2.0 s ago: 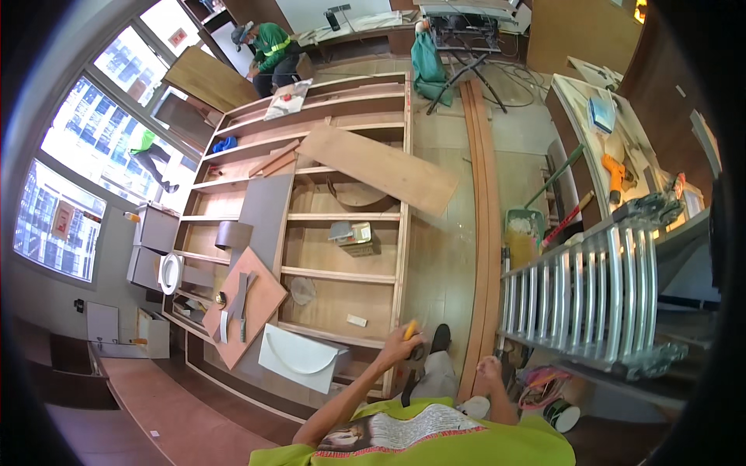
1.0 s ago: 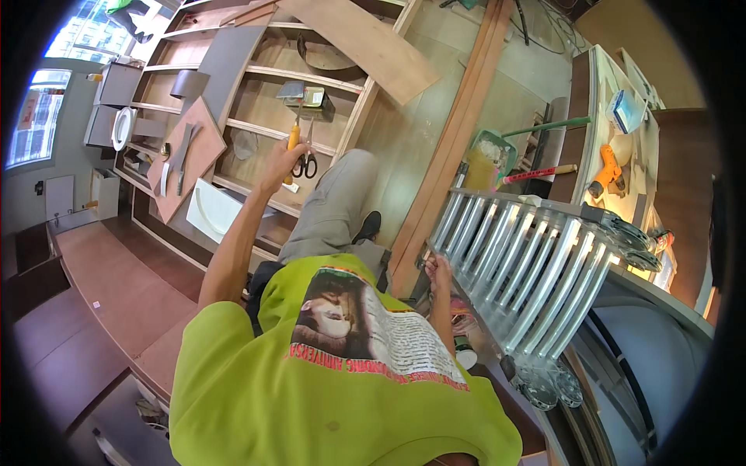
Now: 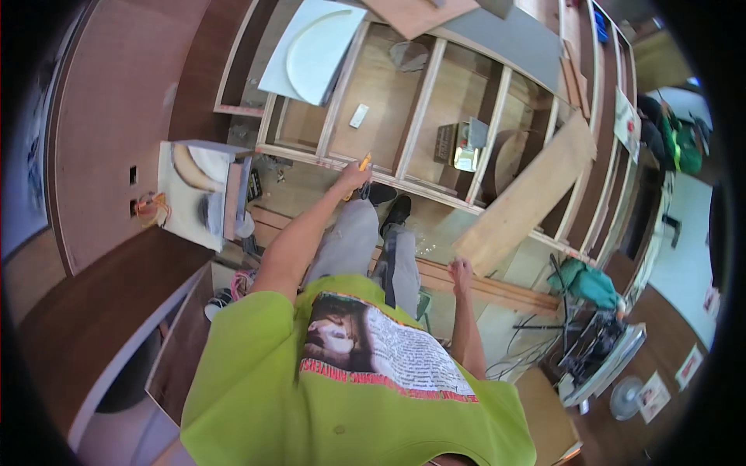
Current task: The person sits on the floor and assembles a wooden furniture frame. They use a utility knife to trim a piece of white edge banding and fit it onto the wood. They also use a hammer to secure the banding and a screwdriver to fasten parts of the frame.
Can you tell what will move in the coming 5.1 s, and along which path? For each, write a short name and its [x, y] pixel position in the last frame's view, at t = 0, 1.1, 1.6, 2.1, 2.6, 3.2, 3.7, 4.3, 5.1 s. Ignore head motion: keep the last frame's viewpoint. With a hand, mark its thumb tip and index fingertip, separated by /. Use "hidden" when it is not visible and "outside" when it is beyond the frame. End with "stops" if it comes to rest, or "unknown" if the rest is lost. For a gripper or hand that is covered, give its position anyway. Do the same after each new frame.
yellow utility knife: [365, 163] [367, 141] stops
black-handled scissors: [362, 190] [377, 152] stops
white edge banding strip: [290, 47] [290, 47] [290, 47] [279, 81] [285, 146] [312, 187] [305, 194] [302, 161] [314, 170]
left hand: [371, 173]/[369, 177] [335, 133]/[331, 129] [295, 86]/[289, 82] [292, 109]/[286, 103] [299, 163]/[296, 155] [325, 206]/[318, 204] [322, 210]/[315, 203] [312, 180]/[299, 178] [319, 177]/[313, 180]
right hand: [458, 257]/[455, 260] [412, 144]/[427, 144] [410, 145]/[425, 144] [413, 141]/[428, 138] [419, 134]/[432, 130] [323, 151]/[312, 146] [299, 171]/[284, 171] [298, 150]/[280, 151] [310, 154]/[290, 156]

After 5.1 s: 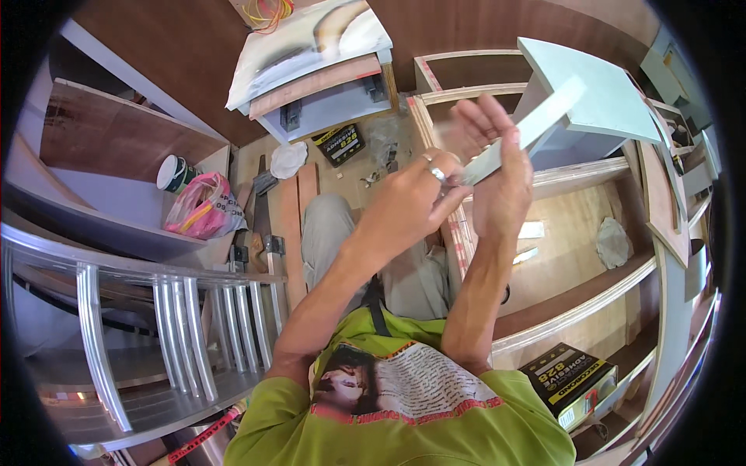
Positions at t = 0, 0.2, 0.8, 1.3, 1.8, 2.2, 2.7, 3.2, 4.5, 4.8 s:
white edge banding strip: [522, 134] [541, 163] [604, 248] [588, 220] [579, 211] [566, 195] [558, 190] [578, 226] [341, 167] [344, 172]
long white edge banding strip: hidden hidden [588, 101] [575, 78] [573, 63] [573, 61] [576, 61] [571, 63] [560, 49] [569, 54]
left hand: [460, 190]/[450, 178] [441, 175]/[430, 167] [482, 39]/[479, 32] [524, 44]/[528, 42] [546, 53]/[542, 50] [556, 59]/[555, 60] [557, 63]/[560, 64] [556, 69]/[554, 55] [338, 155]/[339, 144] [343, 162]/[343, 151]
right hand: [521, 126]/[480, 97] [581, 146]/[544, 103] [662, 309]/[678, 266] [643, 242]/[640, 192] [635, 223]/[629, 187] [620, 198]/[610, 163] [597, 182]/[584, 143] [590, 215]/[581, 177] [583, 61]/[583, 55] [587, 55]/[593, 36]

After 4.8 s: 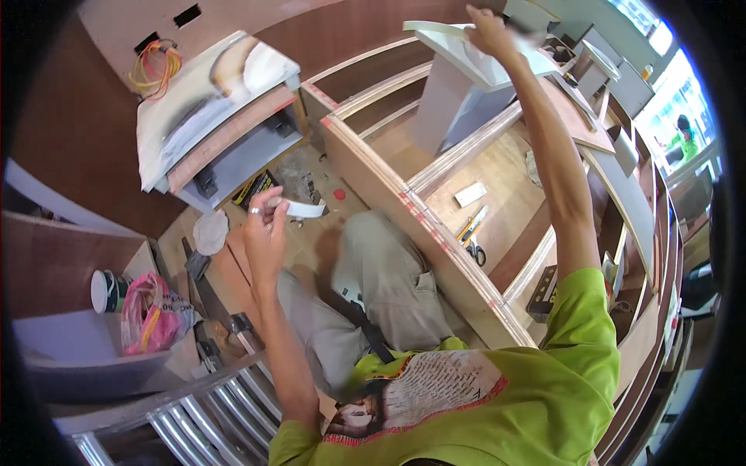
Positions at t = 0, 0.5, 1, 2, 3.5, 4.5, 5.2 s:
white edge banding strip: [297, 210] [272, 185] [294, 162] [288, 121] [291, 107] [290, 107] [287, 102]
long white edge banding strip: [457, 30] [468, 60] stops
left hand: [287, 203]/[283, 191] [260, 179]/[251, 166] [290, 169]/[286, 165] [284, 118]/[279, 117] [289, 110]/[283, 107] [288, 105]/[281, 101] [286, 105]/[279, 100]
right hand: [470, 25]/[472, 7] [291, 186]/[290, 183] [305, 168]/[303, 170] [299, 162]/[299, 156] [289, 96]/[289, 92] [290, 93]/[290, 86] [294, 91]/[292, 86]

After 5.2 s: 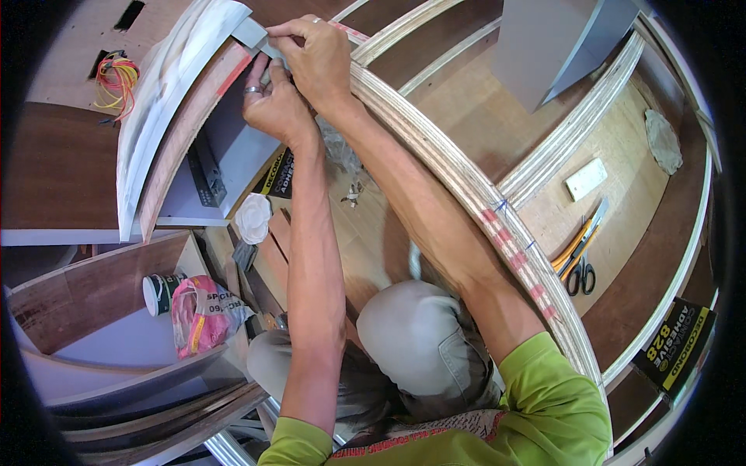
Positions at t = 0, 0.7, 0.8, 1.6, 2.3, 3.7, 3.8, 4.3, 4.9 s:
white edge banding strip: [276, 56] [276, 53] [276, 54] [284, 60] [298, 63] [299, 66] [297, 69] [311, 69] [314, 74]
left hand: [277, 61]/[268, 56] [278, 59]/[267, 56] [277, 60]/[268, 56] [272, 63]/[267, 62] [299, 74]/[290, 73] [292, 75]/[289, 70] [293, 88]/[288, 82] [311, 91]/[306, 92] [312, 88]/[308, 91]
right hand: [278, 37]/[275, 31] [279, 36]/[278, 30] [280, 36]/[278, 30] [278, 36]/[279, 26] [280, 36]/[286, 29] [294, 42]/[295, 32] [302, 80]/[300, 67] [338, 102]/[338, 99] [336, 101]/[341, 102]

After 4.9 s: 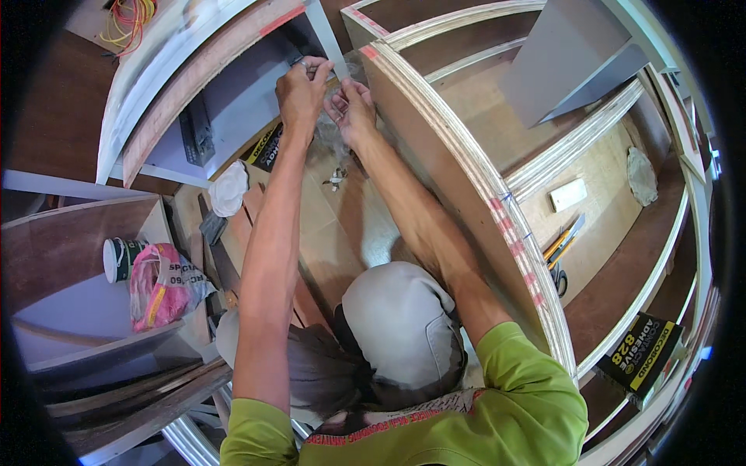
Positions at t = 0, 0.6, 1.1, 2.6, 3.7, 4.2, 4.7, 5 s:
white edge banding strip: [332, 50] [329, 41] [330, 41] [317, 47] [299, 54] [316, 31] [307, 30] [307, 30]
left hand: [330, 62]/[324, 64] [314, 69]/[323, 62] [316, 73]/[321, 65] [324, 62]/[305, 42] [350, 50]/[342, 34] [315, 22]/[293, 32] [303, 4]/[289, 5] [301, 14]/[289, 14]
right hand: [345, 80]/[349, 83] [331, 71]/[349, 53] [334, 67]/[353, 50] [335, 72]/[345, 60] [341, 61]/[364, 40] [320, 38]/[339, 25] [313, 39]/[342, 31] [319, 45]/[349, 37]

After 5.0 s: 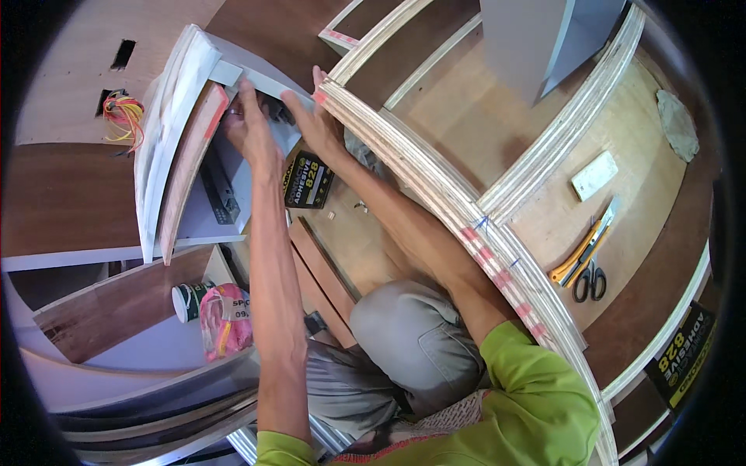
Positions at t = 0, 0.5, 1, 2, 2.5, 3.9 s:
black-handled scissors: [590, 276] [590, 276] [590, 276] [590, 276] [591, 262] [282, 156]
white edge banding strip: [269, 86] [278, 95] [277, 103] [304, 93] [310, 94] [335, 89]
left hand: [251, 81]/[247, 79] [296, 95]/[261, 90] [316, 122]/[279, 117] [338, 113]/[283, 93] [321, 120]/[290, 92] [315, 103]/[310, 90]
right hand: [285, 96]/[317, 71] [353, 180]/[359, 169] [402, 215]/[403, 211] [474, 416]/[472, 378] [589, 284]/[604, 282] [247, 193]/[253, 171]

